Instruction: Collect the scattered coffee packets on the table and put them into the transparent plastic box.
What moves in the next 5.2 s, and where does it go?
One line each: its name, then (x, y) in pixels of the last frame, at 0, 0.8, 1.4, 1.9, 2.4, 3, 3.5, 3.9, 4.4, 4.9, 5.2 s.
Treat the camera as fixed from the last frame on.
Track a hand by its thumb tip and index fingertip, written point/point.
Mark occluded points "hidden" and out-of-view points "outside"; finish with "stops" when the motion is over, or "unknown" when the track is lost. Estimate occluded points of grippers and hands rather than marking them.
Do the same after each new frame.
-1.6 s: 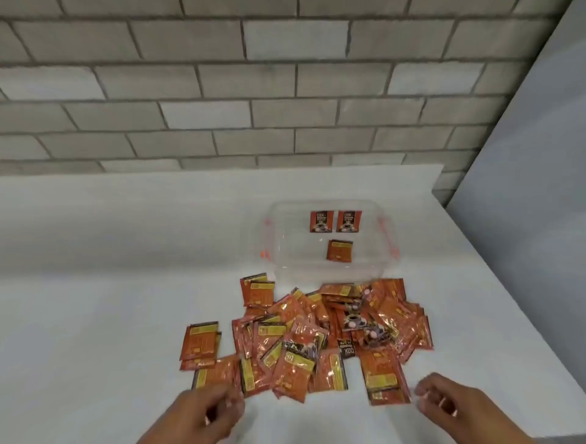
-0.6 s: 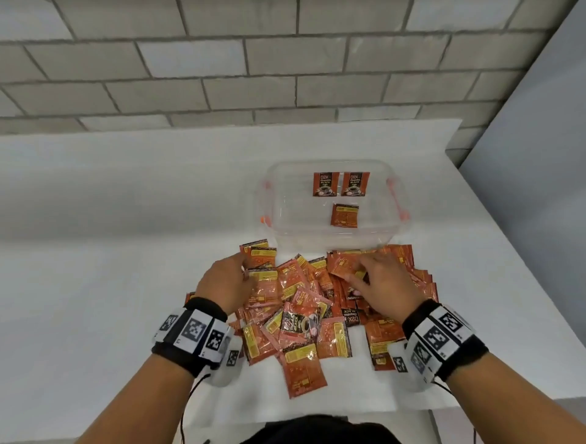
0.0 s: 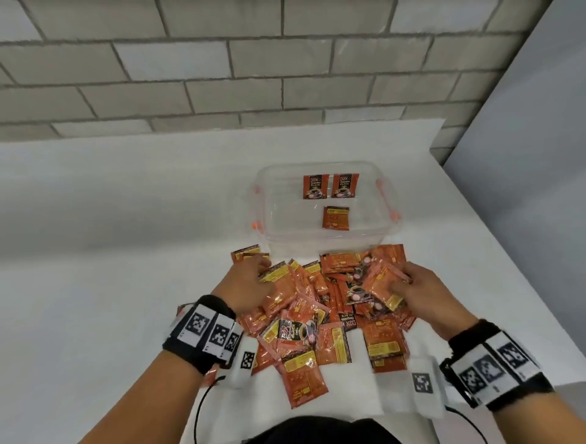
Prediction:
bunch of orange coffee packets: (277, 286) (271, 270) (253, 267) (253, 229) (311, 213) (302, 221) stops
bunch of orange coffee packets: (384, 283) (373, 290) (310, 293) (332, 242) (339, 211) (335, 223) stops
bunch of orange coffee packets: hidden hidden hidden hidden hidden (250, 268) (253, 265) (255, 263) (257, 262) (246, 273) (258, 293)
bunch of orange coffee packets: hidden hidden hidden hidden hidden (334, 263) (334, 263) (333, 264) (329, 270) (306, 278) (296, 298)
left hand: (273, 285)/(271, 261) (267, 267)/(266, 260) (249, 266)/(247, 262) (244, 224)/(244, 216) (306, 208)/(299, 209) (266, 216)/(265, 221) (250, 261)/(240, 251) (244, 261)/(237, 246) (262, 266)/(242, 245) (257, 278)/(251, 264) (264, 309)/(259, 278)
right hand: (386, 280)/(383, 274) (360, 296)/(374, 285) (298, 313)/(310, 305) (328, 240)/(327, 232) (333, 211)/(336, 207) (345, 223)/(347, 224) (328, 266)/(329, 256) (336, 260)/(347, 251) (330, 276)/(338, 252) (306, 285)/(301, 257) (289, 318)/(287, 277)

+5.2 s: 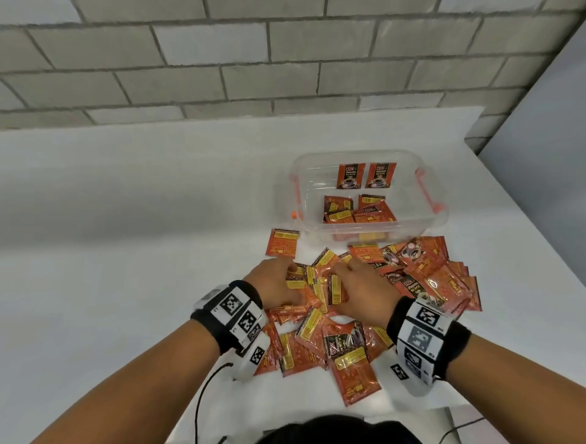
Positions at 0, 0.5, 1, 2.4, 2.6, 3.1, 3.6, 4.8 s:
bunch of orange coffee packets: (299, 283) (292, 278) (287, 277) (241, 304) (236, 299) (304, 174) (341, 203) (341, 203)
bunch of orange coffee packets: (336, 288) (326, 280) (320, 275) (318, 274) (319, 272) (393, 195) (373, 203) (373, 203)
left hand: (306, 299)/(297, 268) (296, 286)/(292, 263) (287, 279)/(289, 256) (246, 318)/(239, 298) (243, 309)/(237, 294) (306, 171)/(301, 163) (360, 175)/(333, 169) (294, 243)/(276, 238)
right hand: (331, 308)/(327, 267) (334, 289)/(333, 258) (330, 284)/(328, 255) (320, 286)/(326, 261) (320, 283)/(326, 261) (404, 193)/(401, 192) (388, 190)/(399, 184) (358, 259)/(366, 248)

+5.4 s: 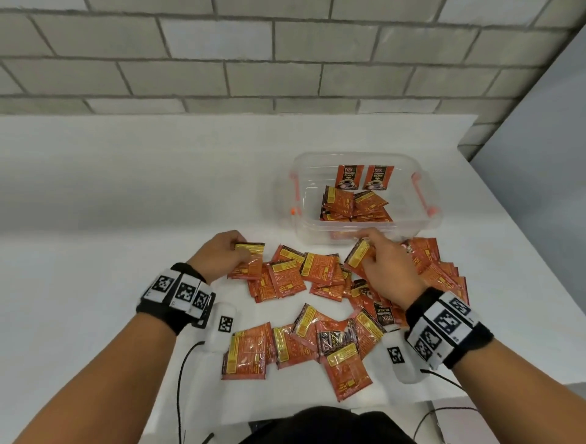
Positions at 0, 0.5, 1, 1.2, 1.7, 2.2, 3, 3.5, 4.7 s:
bunch of orange coffee packets: (247, 260) (287, 268) (292, 263) (267, 249) (255, 276) (249, 278) (304, 158) (341, 199) (329, 204)
bunch of orange coffee packets: (360, 256) (322, 264) (317, 258) (333, 255) (317, 264) (300, 253) (357, 169) (362, 202) (364, 206)
left hand: (249, 256)/(250, 251) (284, 275)/(279, 258) (294, 273)/(286, 261) (273, 246)/(268, 242) (255, 287)/(252, 267) (250, 286)/(246, 276) (305, 163)/(304, 156) (335, 204)/(331, 204) (256, 287)/(251, 271)
right hand: (367, 257)/(353, 234) (315, 275)/(325, 251) (315, 268)/(323, 244) (328, 266)/(339, 240) (315, 273)/(331, 246) (299, 266)/(309, 247) (365, 173)/(369, 171) (366, 206)/(377, 206) (327, 284)/(330, 250)

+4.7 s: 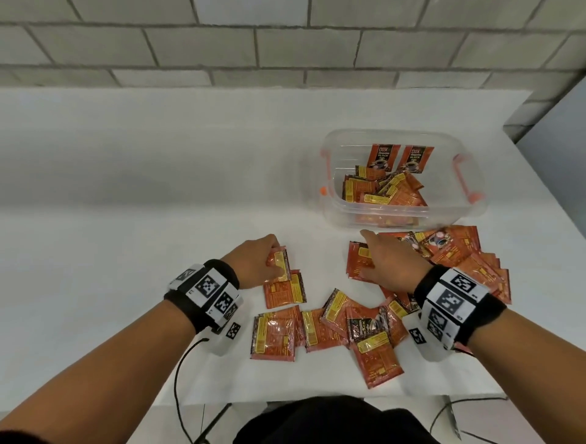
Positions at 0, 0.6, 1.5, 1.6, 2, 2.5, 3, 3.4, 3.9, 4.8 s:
bunch of orange coffee packets: (278, 265) (287, 283) (293, 309) (296, 302) (301, 281) (361, 174) (382, 186) (375, 186) stops
bunch of orange coffee packets: (361, 261) (356, 259) (372, 345) (372, 345) (376, 343) (434, 175) (413, 185) stops
bunch of orange coffee packets: hidden hidden (400, 243) (400, 243) (400, 243) (400, 243) (400, 243) (400, 243) (404, 252) (424, 267)
bunch of orange coffee packets: hidden hidden hidden hidden hidden hidden hidden (475, 269) (478, 273) (460, 273)
left hand: (284, 269)/(279, 254) (286, 298)/(280, 267) (294, 326)/(292, 295) (295, 315)/(297, 284) (308, 296)/(301, 276) (350, 168)/(355, 165) (382, 174)/(362, 157) (416, 214)/(418, 213) (404, 258)/(399, 243) (441, 292)/(422, 254)
right hand: (358, 270)/(361, 235) (352, 272)/(353, 241) (373, 356)/(355, 314) (374, 355)/(356, 317) (374, 349)/(367, 328) (440, 171)/(440, 161) (414, 180)/(427, 162) (498, 210)/(501, 206) (471, 272)/(480, 254) (454, 283)/(470, 265)

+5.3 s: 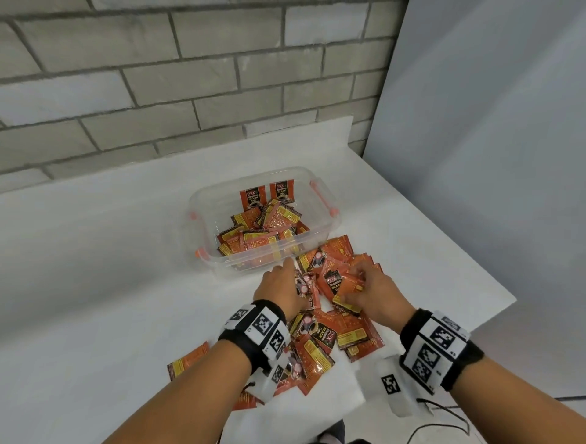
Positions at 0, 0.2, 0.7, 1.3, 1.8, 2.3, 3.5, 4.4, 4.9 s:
bunch of orange coffee packets: (305, 287) (292, 281) (327, 282) (324, 273) (245, 203) (249, 223) (240, 233) stops
bunch of orange coffee packets: (346, 288) (368, 279) (348, 292) (361, 280) (308, 209) (269, 216) stops
bunch of orange coffee packets: hidden hidden hidden hidden (292, 292) (292, 292) (295, 287) (285, 290) (275, 291)
bunch of orange coffee packets: hidden hidden hidden hidden hidden hidden (365, 278) (356, 288) (373, 270)
left hand: (308, 302)/(292, 267) (302, 293)/(282, 263) (327, 308)/(334, 257) (331, 280)/(323, 255) (244, 190)/(237, 199) (238, 220)/(220, 219) (301, 288)/(290, 270) (287, 302)/(273, 266) (275, 302)/(261, 272)
right hand: (339, 295)/(348, 274) (357, 283)/(367, 264) (340, 303)/(349, 284) (358, 284)/(357, 275) (316, 211)/(311, 212) (269, 209)/(281, 207) (367, 282)/(366, 259) (357, 304)/(365, 281) (362, 276)/(373, 267)

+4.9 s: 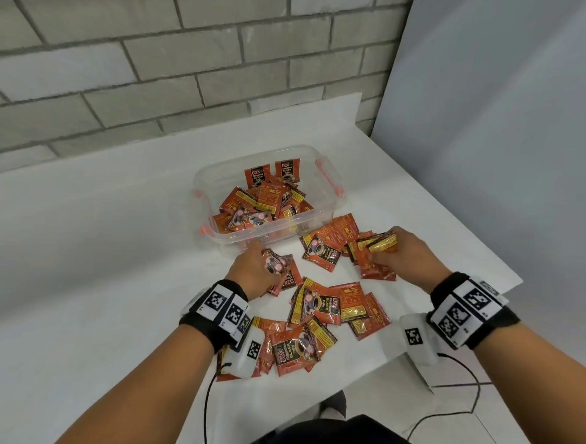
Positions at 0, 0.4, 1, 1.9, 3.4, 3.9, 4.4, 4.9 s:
bunch of orange coffee packets: (279, 269) (289, 273) (280, 262) (245, 197) (238, 206) stops
bunch of orange coffee packets: (377, 249) (352, 289) (354, 231) (277, 203) stops
bunch of orange coffee packets: (327, 244) (327, 244) (327, 244) (327, 244) (333, 251) (335, 241) (337, 243) (343, 232)
bunch of orange coffee packets: hidden (377, 263) (377, 263) hidden (372, 260) (369, 259) (370, 257) (378, 250)
left hand: (279, 279)/(265, 250) (286, 290)/(276, 259) (276, 256)/(273, 242) (252, 201)/(244, 192) (328, 268)/(317, 236) (326, 261)/(321, 238) (333, 265)/(316, 240) (338, 250)/(329, 228)
right hand: (367, 255)/(378, 246) (351, 308)/(349, 272) (357, 230)/(349, 223) (300, 176)/(306, 173) (365, 263)/(370, 247) (372, 262)/(376, 253) (367, 261)/(376, 247) (377, 246)/(376, 240)

